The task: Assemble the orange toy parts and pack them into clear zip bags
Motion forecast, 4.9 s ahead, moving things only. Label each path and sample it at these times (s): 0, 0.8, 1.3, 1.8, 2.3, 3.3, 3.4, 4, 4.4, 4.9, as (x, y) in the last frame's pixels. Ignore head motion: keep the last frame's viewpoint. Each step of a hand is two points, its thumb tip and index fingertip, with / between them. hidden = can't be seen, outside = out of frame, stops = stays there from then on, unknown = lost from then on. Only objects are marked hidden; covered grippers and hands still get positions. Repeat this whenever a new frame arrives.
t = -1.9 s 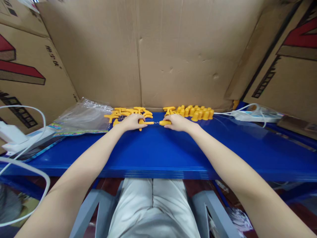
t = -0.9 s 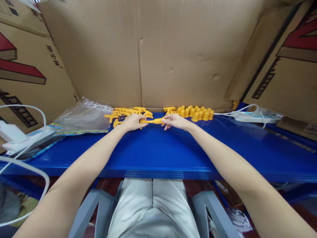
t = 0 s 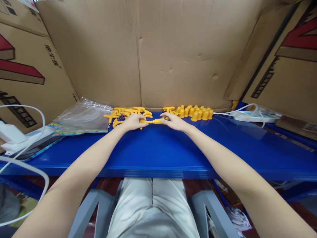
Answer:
orange T-handle corkscrew: (146, 122) (152, 120) (151, 119) (151, 119) (150, 119) (151, 119) (150, 119) (161, 105) (161, 109) (161, 109)
orange plastic sleeve: (158, 121) (164, 122) (164, 120) (163, 120) (163, 120) (164, 121) (163, 121) (166, 111) (164, 112) (163, 114)
left hand: (148, 124)/(146, 124) (151, 123)/(151, 120) (153, 123)/(150, 120) (155, 123)/(149, 120) (154, 124)/(149, 120) (156, 124)/(150, 119) (156, 123)/(151, 119) (154, 121)/(153, 122) stops
right hand: (160, 120)/(159, 118) (161, 121)/(163, 125) (161, 125)/(160, 120) (163, 123)/(163, 123) (161, 123)/(162, 122) (160, 122)/(165, 126) (160, 122)/(164, 124) (166, 108)/(162, 106) (159, 114)/(158, 113) (157, 117)/(156, 114)

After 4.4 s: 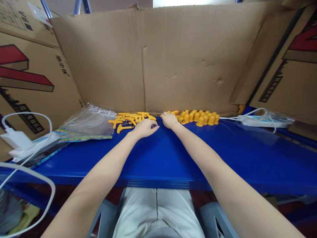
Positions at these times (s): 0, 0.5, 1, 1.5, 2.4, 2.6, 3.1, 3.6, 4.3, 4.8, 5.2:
orange T-handle corkscrew: hidden hidden hidden (132, 122) (133, 111) (147, 122) (156, 131) (155, 132) (156, 128) stops
orange plastic sleeve: (200, 122) (200, 122) (200, 122) (199, 122) (191, 125) (189, 126) (186, 124) (177, 129) (177, 127) (178, 124) (172, 126)
left hand: (158, 127)/(157, 127) (159, 128)/(158, 129) (159, 129)/(158, 130) (137, 130)/(139, 124) (137, 106)/(137, 107) (151, 114)/(149, 116) (157, 134)/(154, 134) (154, 133)/(155, 134) (156, 129)/(156, 129) stops
right hand: (163, 119)/(161, 118) (161, 122)/(160, 118) (196, 119)/(195, 116) (199, 121)/(197, 118) (189, 123)/(189, 119) (186, 128)/(188, 126) (184, 128)/(185, 125) (177, 131)/(174, 128) (179, 128)/(174, 125) (179, 127)/(174, 123) (172, 128)/(166, 123)

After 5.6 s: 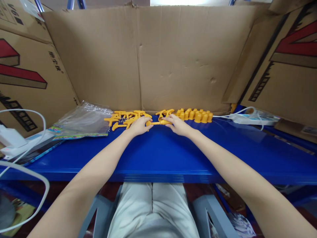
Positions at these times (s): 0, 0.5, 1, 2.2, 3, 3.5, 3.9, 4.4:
orange T-handle corkscrew: (151, 124) (150, 123) (150, 123) (150, 123) (150, 123) (150, 122) (164, 110) (174, 108)
orange plastic sleeve: (165, 122) (165, 122) (165, 123) (164, 122) (164, 123) (164, 122) (177, 109) (180, 112)
left hand: (152, 125)/(153, 122) (152, 125)/(153, 123) (153, 126)/(151, 122) (155, 125)/(151, 122) (155, 126)/(151, 122) (155, 125)/(151, 121) (154, 122)/(152, 110) (152, 124)/(153, 124)
right hand: (166, 124)/(160, 119) (167, 127)/(164, 117) (165, 120)/(166, 122) (165, 123)/(166, 121) (164, 122)/(165, 125) (165, 119)/(165, 124) (175, 107)/(177, 106) (179, 115)/(174, 111)

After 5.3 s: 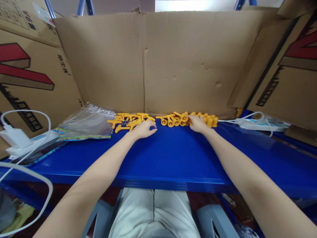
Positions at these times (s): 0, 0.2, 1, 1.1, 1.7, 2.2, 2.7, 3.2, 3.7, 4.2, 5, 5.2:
orange T-handle corkscrew: hidden hidden (132, 123) (132, 123) (130, 125) (131, 118) (146, 120) (151, 125) stops
orange plastic sleeve: (191, 121) (190, 120) (186, 126) (183, 127) (178, 126) (176, 127) (174, 125) (173, 126) (168, 125) stops
left hand: (156, 129)/(156, 130) (156, 130)/(156, 130) (138, 127)/(139, 124) (137, 127)/(138, 124) (129, 129)/(133, 124) (132, 121)/(133, 119) (147, 122)/(149, 117) (148, 128)/(150, 125) (152, 128)/(154, 123) (150, 129)/(151, 126) (154, 128)/(151, 124) (154, 129)/(151, 124)
right hand: (191, 123)/(186, 116) (188, 121)/(188, 118) (180, 134)/(185, 132) (177, 135)/(182, 133) (174, 132)/(177, 131) (172, 133)/(175, 130) (173, 131)/(172, 125) (173, 130)/(170, 127) (166, 129)/(162, 123) (168, 130)/(169, 123) (169, 129)/(167, 121) (168, 128)/(167, 125)

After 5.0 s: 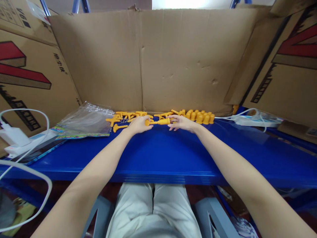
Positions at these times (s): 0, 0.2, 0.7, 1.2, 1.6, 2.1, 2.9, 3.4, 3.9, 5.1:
orange T-handle corkscrew: (150, 122) (150, 123) (150, 123) (150, 123) (150, 123) (150, 124) (150, 123) (164, 107) (167, 112) (166, 113)
orange plastic sleeve: (164, 122) (164, 122) (164, 123) (164, 124) (163, 123) (163, 124) (163, 123) (172, 110) (173, 117) (174, 118)
left hand: (152, 126)/(150, 122) (152, 126)/(150, 122) (153, 126)/(150, 122) (154, 127)/(150, 122) (154, 127)/(150, 122) (154, 127)/(150, 122) (155, 127)/(151, 120) (152, 124)/(152, 113) (152, 125)/(153, 117) (130, 126)/(131, 122)
right hand: (167, 126)/(165, 119) (166, 126)/(165, 123) (165, 122)/(165, 124) (167, 115)/(168, 129) (165, 122)/(166, 126) (168, 118)/(164, 121) (166, 120)/(165, 119) (170, 112)/(167, 108) (172, 121)/(167, 117) (189, 116)/(188, 114)

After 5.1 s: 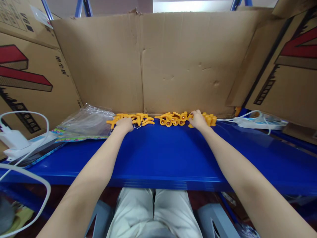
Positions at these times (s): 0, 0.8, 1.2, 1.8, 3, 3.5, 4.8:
orange T-handle corkscrew: (119, 128) (120, 122) (127, 109) (129, 110) (128, 109) (143, 121) (148, 126)
orange plastic sleeve: (191, 121) (190, 123) (187, 125) (181, 127) (176, 127) (176, 127) (170, 126)
left hand: (131, 127)/(132, 124) (127, 125)/(126, 121) (130, 107)/(131, 102) (132, 104)/(133, 105) (134, 112)/(137, 109) (144, 123)/(146, 119) (149, 128)/(147, 128)
right hand: (190, 118)/(189, 116) (185, 126)/(187, 124) (184, 128)/(185, 123) (181, 132)/(181, 129) (176, 132)/(176, 130) (176, 132)/(175, 129) (170, 130)/(168, 126)

